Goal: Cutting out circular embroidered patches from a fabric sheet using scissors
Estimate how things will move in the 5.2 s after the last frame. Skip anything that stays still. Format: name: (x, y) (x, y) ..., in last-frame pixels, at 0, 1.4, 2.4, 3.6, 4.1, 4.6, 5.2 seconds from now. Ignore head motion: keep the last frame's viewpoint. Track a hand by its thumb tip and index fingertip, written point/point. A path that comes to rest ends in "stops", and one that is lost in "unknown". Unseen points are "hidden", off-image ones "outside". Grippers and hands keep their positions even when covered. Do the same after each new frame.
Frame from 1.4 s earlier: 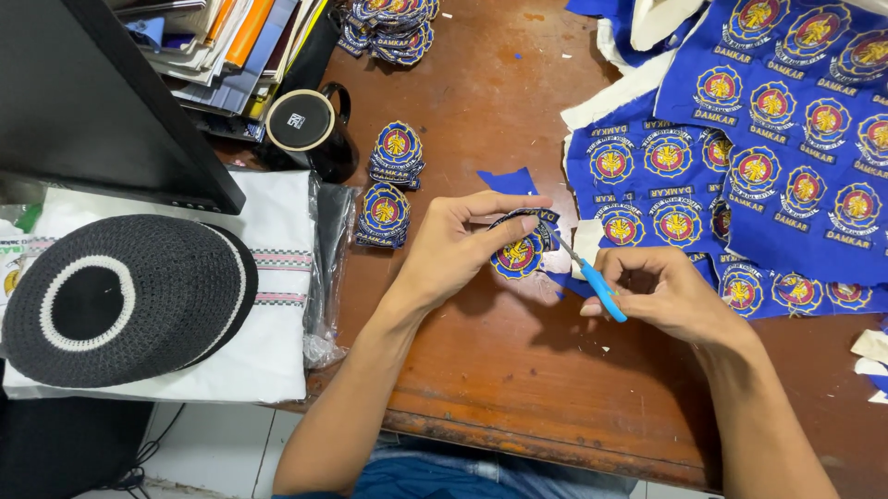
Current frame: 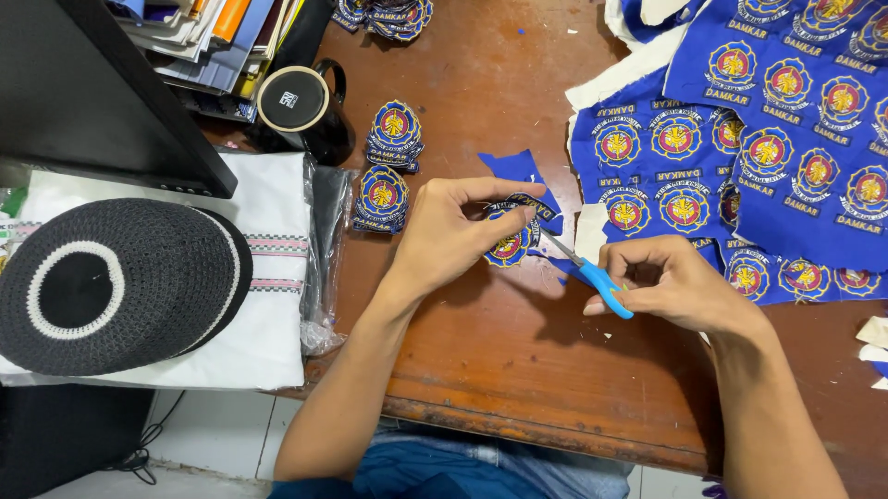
blue-handled scissors: (588, 270) (587, 264) (611, 234) (644, 207) (659, 203) (609, 233) (631, 207)
round embroidered DAMKAR patch: (509, 238) (521, 235) (522, 232) (570, 251) (556, 231) (523, 194) (578, 225)
left hand: (531, 213)/(541, 191) (545, 207)/(543, 178) (531, 201)/(544, 179) (564, 207)/(567, 191) (565, 223)/(554, 190) (531, 194)/(519, 161) (577, 214)/(548, 185)
right hand: (588, 311)/(633, 300) (579, 301)/(605, 301) (598, 268)/(635, 276) (607, 226)/(644, 251) (617, 221)/(641, 246) (625, 264)/(634, 248) (604, 237)/(646, 234)

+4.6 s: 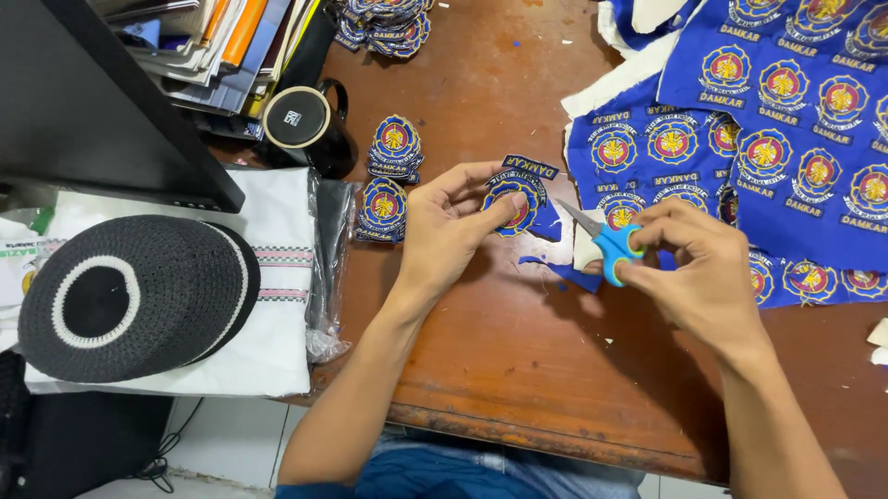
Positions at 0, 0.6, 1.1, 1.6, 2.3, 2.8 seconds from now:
blue-handled scissors: (604, 237) (624, 212) (646, 205) (643, 202) (621, 208) (566, 252)
round embroidered DAMKAR patch: (515, 201) (572, 229) (592, 238) (594, 245) (573, 241) (537, 206)
left hand: (522, 201)/(510, 169) (568, 219)/(541, 191) (568, 222)/(581, 209) (570, 220)/(573, 220) (563, 216)/(566, 220) (518, 177)/(522, 180)
right hand: (620, 267)/(628, 251) (599, 241)/(639, 237) (617, 231)/(660, 230) (619, 231)/(657, 231) (622, 232)/(651, 231) (578, 260)/(563, 313)

